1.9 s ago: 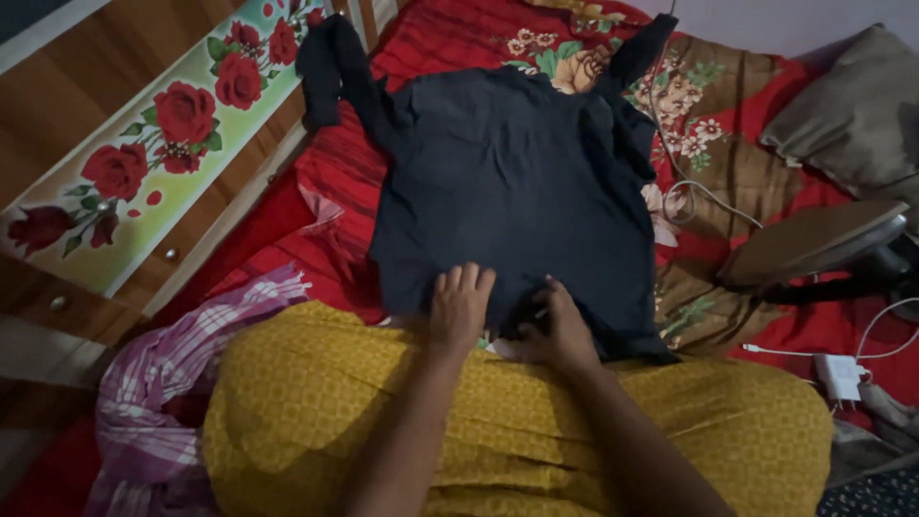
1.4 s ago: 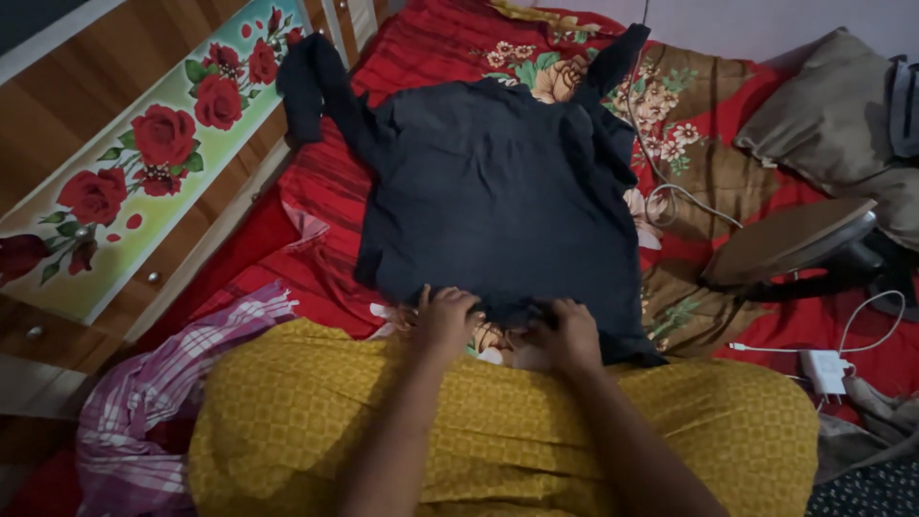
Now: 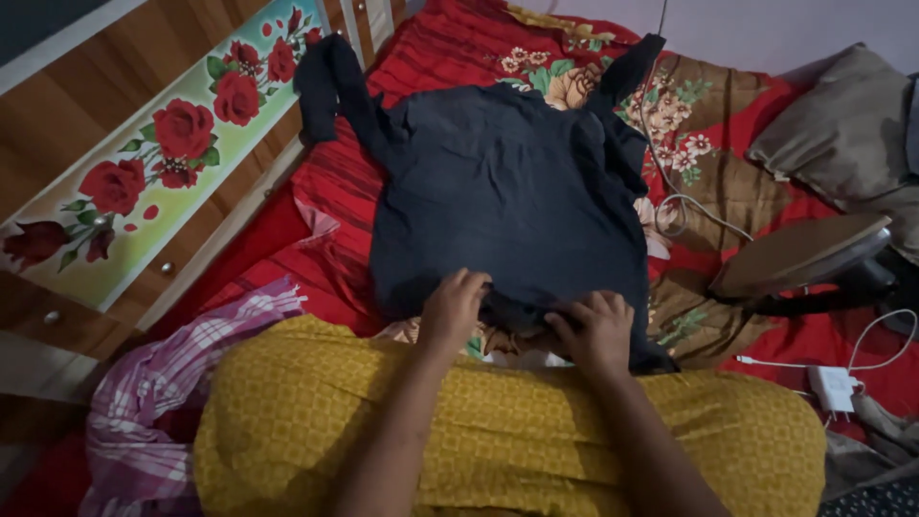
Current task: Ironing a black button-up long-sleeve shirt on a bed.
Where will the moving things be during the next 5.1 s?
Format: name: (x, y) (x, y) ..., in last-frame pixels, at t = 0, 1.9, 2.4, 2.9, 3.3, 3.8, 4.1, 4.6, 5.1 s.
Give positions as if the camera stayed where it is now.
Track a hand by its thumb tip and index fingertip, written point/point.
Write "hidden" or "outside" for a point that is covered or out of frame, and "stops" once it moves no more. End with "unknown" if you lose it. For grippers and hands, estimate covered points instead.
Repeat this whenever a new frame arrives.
black long-sleeve shirt: (508, 205) (472, 206) (495, 218) (488, 206) (481, 214) (475, 200) (488, 208) (479, 209) (479, 209)
left hand: (481, 292)/(487, 280) (509, 299)/(491, 287) (487, 362)/(470, 346) (484, 226)/(470, 202) (454, 157)/(441, 130) (437, 57)/(427, 45) (436, 56)/(428, 60) (448, 106)/(452, 92) (434, 114)/(425, 88)

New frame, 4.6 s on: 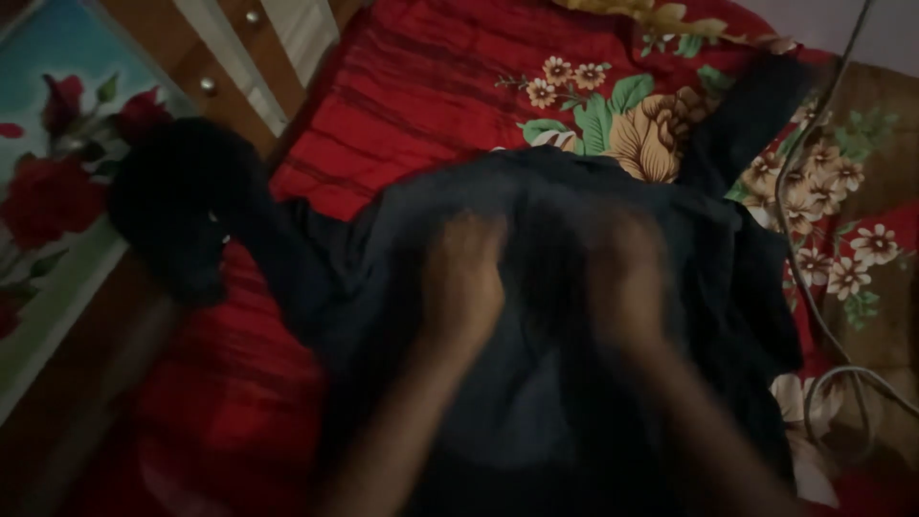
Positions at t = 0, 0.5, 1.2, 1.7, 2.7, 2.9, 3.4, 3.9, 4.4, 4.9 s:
electric clothes iron: outside outside outside outside outside outside (623, 504) (446, 389) (478, 252) (473, 313)
left hand: (481, 239)/(487, 210) (460, 247)/(444, 200) (483, 281)/(463, 224) (458, 434)/(430, 379) (599, 515)/(576, 445) (472, 482)/(449, 419) (380, 445)/(365, 372) (335, 380)/(319, 302) (335, 375)/(310, 307) (380, 366)/(359, 316)
right hand: (598, 246)/(607, 222) (624, 263)/(654, 220) (599, 309)/(630, 255) (723, 516)/(758, 460) outside outside (667, 469)/(668, 450) (476, 366)/(492, 314) (480, 214)/(516, 171) (514, 297)/(513, 248)

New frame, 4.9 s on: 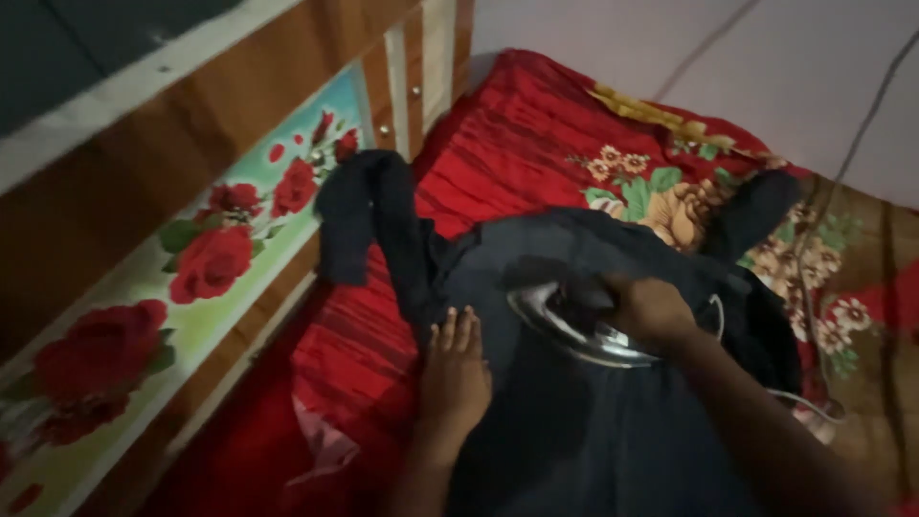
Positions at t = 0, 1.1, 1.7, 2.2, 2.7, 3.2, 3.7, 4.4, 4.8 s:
electric clothes iron: (582, 319) (668, 331) (689, 380) (694, 318) (694, 383) (701, 377) (686, 372) (649, 369) (592, 391)
left hand: (486, 359)/(475, 316) (491, 356)/(481, 313) (493, 354)/(496, 316) (495, 350)/(499, 313) (497, 348)/(498, 311) (494, 351)/(495, 314) (497, 350)/(498, 313) (447, 319)/(456, 287) (435, 320)/(459, 285)
right hand: (600, 320)/(600, 283) (673, 315)/(705, 295) (700, 352)/(729, 335) (705, 300)/(732, 277) (704, 383)/(710, 347) (709, 358)/(727, 333) (699, 366)/(702, 332) (675, 350)/(659, 328) (602, 383)/(611, 336)

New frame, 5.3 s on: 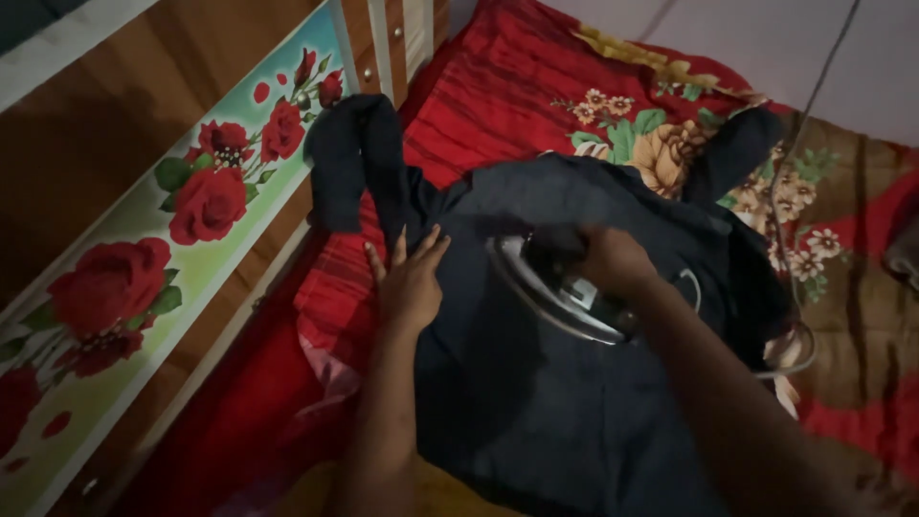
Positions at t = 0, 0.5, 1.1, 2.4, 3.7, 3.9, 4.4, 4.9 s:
black long-sleeve shirt: (574, 337) (574, 337) (594, 314) (598, 312) (582, 324) stops
electric clothes iron: (560, 284) (564, 407) (569, 377) (540, 442) (792, 448) (768, 498) (768, 411) (755, 476)
left hand: (425, 273)/(446, 239) (424, 267)/(444, 257) (439, 352)/(424, 352) (419, 354)/(420, 366) (491, 347)/(484, 303) (580, 398)/(580, 346) (585, 398)/(582, 353) (585, 400)/(582, 356)
right hand: (562, 272)/(572, 230) (591, 427)/(567, 375) (578, 374)/(575, 323) (563, 453)/(549, 393) (816, 439)/(836, 403) (803, 511)/(795, 464) (782, 400)/(816, 369) (787, 490)/(776, 451)

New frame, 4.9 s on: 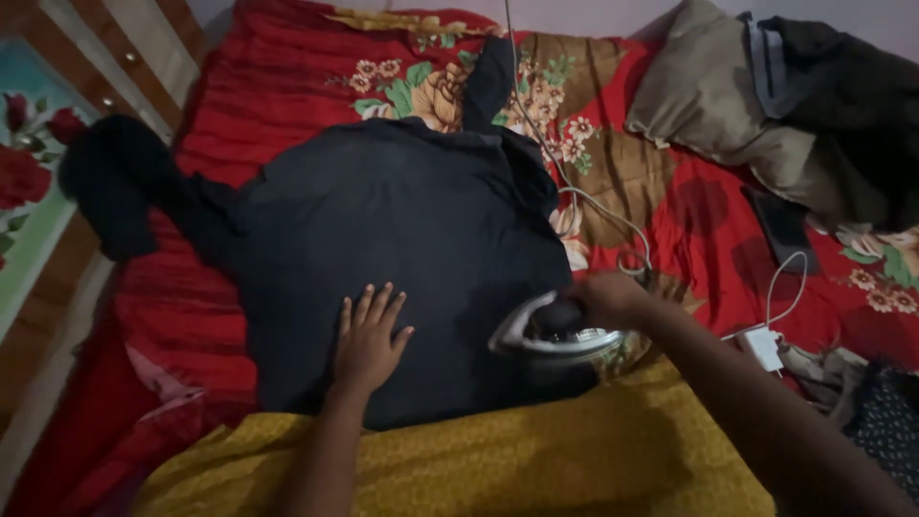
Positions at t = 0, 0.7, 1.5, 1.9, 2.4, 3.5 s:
electric clothes iron: (557, 327) (535, 277) (574, 288) (600, 272) (705, 240) (707, 233)
left hand: (413, 326)/(402, 292) (411, 325)/(400, 293) (380, 322)/(360, 292) (372, 322)/(351, 293) (367, 316)/(348, 292) (363, 329)/(346, 301)
right hand: (577, 326)/(565, 302) (537, 259)/(556, 233) (599, 276)/(596, 246) (632, 263)/(639, 226) (727, 263)/(749, 234) (705, 257)/(770, 253)

